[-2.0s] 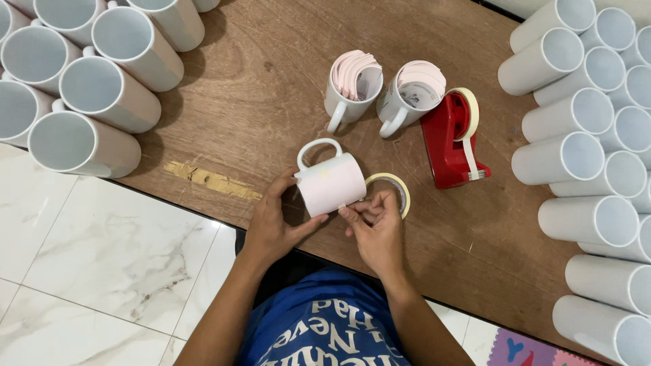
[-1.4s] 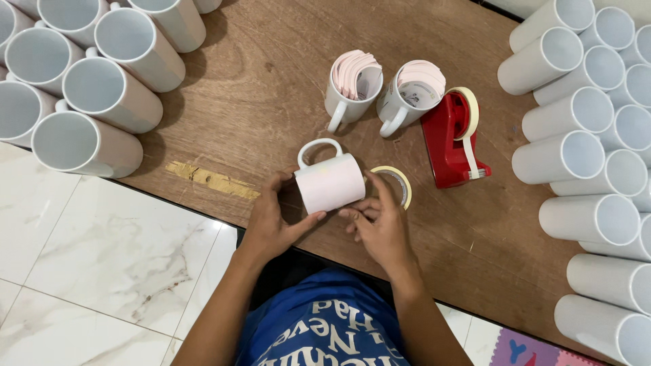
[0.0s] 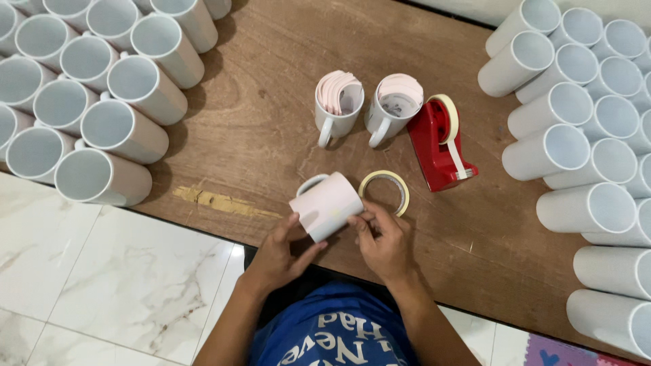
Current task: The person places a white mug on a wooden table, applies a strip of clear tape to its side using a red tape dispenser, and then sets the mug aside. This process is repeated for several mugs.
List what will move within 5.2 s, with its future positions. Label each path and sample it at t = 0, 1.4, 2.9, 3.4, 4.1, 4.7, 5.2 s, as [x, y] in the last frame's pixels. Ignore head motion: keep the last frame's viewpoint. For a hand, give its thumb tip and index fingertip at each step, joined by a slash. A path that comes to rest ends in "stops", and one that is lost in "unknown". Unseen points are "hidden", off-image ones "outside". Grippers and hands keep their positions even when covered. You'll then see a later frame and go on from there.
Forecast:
white ceramic mug: [327, 206] [333, 220] [325, 219] [329, 218] stops
left hand: [321, 247]/[297, 213] [343, 241]/[310, 198] [328, 237]/[317, 207] [329, 242]/[311, 210] stops
right hand: [353, 215]/[358, 204] [400, 100]/[416, 74] [336, 233]/[329, 210] [344, 235]/[336, 203] stops

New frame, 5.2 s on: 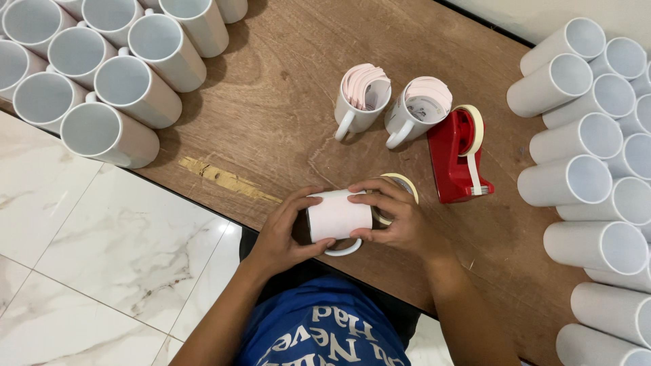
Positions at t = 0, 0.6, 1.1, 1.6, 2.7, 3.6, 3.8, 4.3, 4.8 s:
small strip of tape: hidden hidden hidden hidden [475, 214] [336, 192] [335, 192] [333, 194] hidden
right hand: [348, 235]/[349, 202] [385, 224]/[386, 195] [482, 173]/[487, 169] [494, 174]/[487, 178] [471, 215]/[488, 211] [330, 195]/[334, 193] [330, 198]/[336, 191] [332, 196]/[337, 160] [326, 200]/[334, 164]

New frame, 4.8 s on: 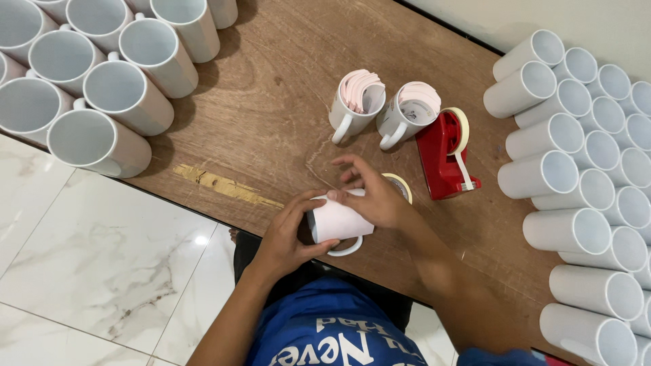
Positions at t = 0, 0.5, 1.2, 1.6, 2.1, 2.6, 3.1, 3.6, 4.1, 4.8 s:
white ceramic mug: [340, 217] [345, 216] [345, 217] [345, 217] [344, 212] [344, 213] [344, 210] [344, 210] [339, 211] [324, 198]
small strip of tape: hidden hidden hidden [465, 200] [373, 238] [348, 236] [348, 236] hidden hidden hidden
left hand: [338, 241]/[327, 201] [341, 242]/[328, 201] [339, 243]/[326, 204] [340, 245]/[325, 205] [341, 237]/[324, 197] [341, 236]/[324, 197] [341, 236]/[324, 198] [341, 236]/[324, 199] [332, 242]/[309, 201] [311, 216]/[317, 216]
right hand: [331, 199]/[335, 164] [471, 179]/[478, 175] [484, 183]/[484, 175] [468, 202]/[484, 204] [372, 243]/[399, 249] [347, 237]/[377, 247] [351, 235]/[380, 236] [348, 232]/[374, 235] [343, 243]/[378, 248] [334, 233]/[324, 190]

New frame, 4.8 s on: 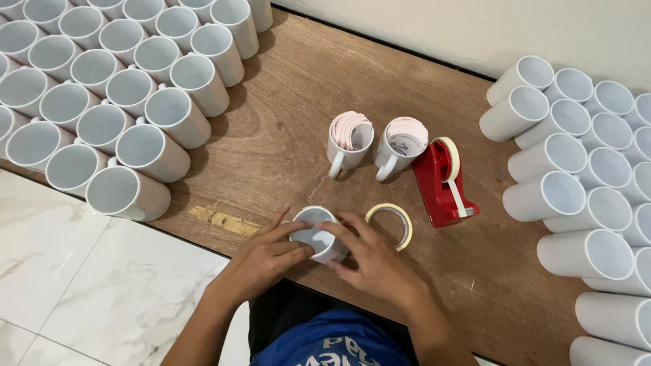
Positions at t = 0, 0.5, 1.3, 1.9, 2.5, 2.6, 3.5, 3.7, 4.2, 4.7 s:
white ceramic mug: [317, 234] [294, 187] [289, 61] [287, 13] [283, 5] [283, 5] [288, 8] stops
left hand: [305, 252]/[311, 251] [268, 201]/[260, 178] [276, 86]/[268, 77] [283, 51]/[273, 40] [292, 50]/[279, 37] [292, 50]/[279, 38] [289, 51]/[275, 38] [286, 52]/[272, 39] [283, 56]/[271, 41] [291, 70]/[283, 53]
right hand: [329, 266]/[317, 226] [292, 214]/[302, 200] [281, 87]/[286, 65] [282, 33]/[288, 19] [280, 26]/[282, 13] [279, 25]/[282, 13] [282, 47]/[299, 24] [286, 58]/[297, 27] [282, 58]/[296, 31] [281, 72]/[301, 41]

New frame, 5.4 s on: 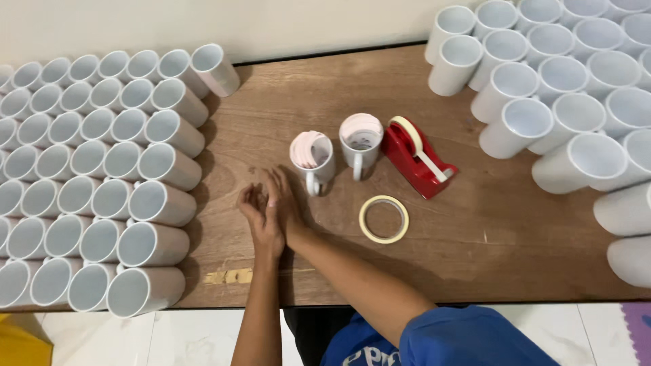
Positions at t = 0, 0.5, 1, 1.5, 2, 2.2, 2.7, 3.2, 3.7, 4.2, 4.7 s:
white ceramic mug: [516, 127] [516, 127] [520, 160] [514, 216] [404, 314] [374, 308] [354, 269] [403, 256] [403, 233] [403, 231] [390, 234]
loose roll of masking tape: [384, 219] [384, 219] [384, 219] [384, 219] [384, 219] [387, 247] [453, 271] [490, 262] stops
left hand: [271, 199]/[249, 187] [431, 297]/[409, 262] [471, 299]/[462, 278] [430, 322]/[418, 307] [379, 334]/[377, 300] [343, 288]/[348, 288] [345, 283]/[340, 252] [398, 266]/[397, 239] [397, 256]/[388, 230] [394, 257]/[389, 233] [381, 243]/[385, 228]
right hand: [256, 193]/[264, 171] [402, 250]/[400, 232] [498, 186]/[509, 160] [526, 226]/[538, 237] [419, 300]/[416, 273] [397, 279]/[391, 261] [462, 299]/[454, 292] [421, 282]/[421, 251] [323, 193]/[317, 171] [315, 188]/[306, 159] [412, 215]/[416, 164]

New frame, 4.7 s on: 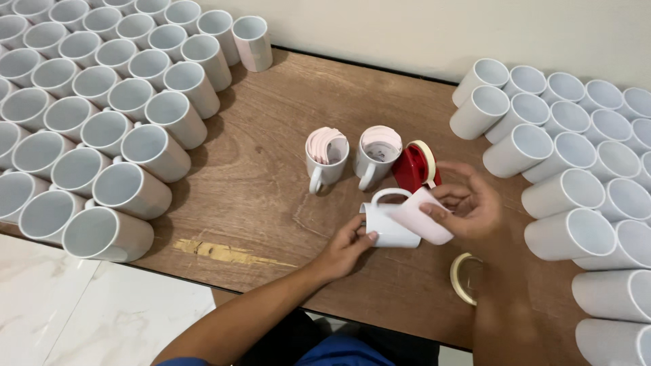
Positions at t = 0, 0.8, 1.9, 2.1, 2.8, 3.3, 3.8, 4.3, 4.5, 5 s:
white ceramic mug: [390, 225] [371, 239] stops
pale pink transfer paper: [421, 216] [371, 242] stops
small strip of tape: hidden hidden hidden hidden hidden hidden hidden hidden [451, 218] [410, 232]
left hand: [375, 232]/[383, 219] [362, 253]/[362, 232] [365, 265]/[355, 228] stops
right hand: [421, 209]/[439, 159] [381, 257]/[378, 229] [385, 257]/[380, 231] [384, 257]/[380, 231] [386, 258]/[380, 231] [458, 205]/[462, 193] [444, 201]/[447, 202] [454, 213]/[468, 205] [452, 219]/[473, 219] [409, 228]/[409, 224]

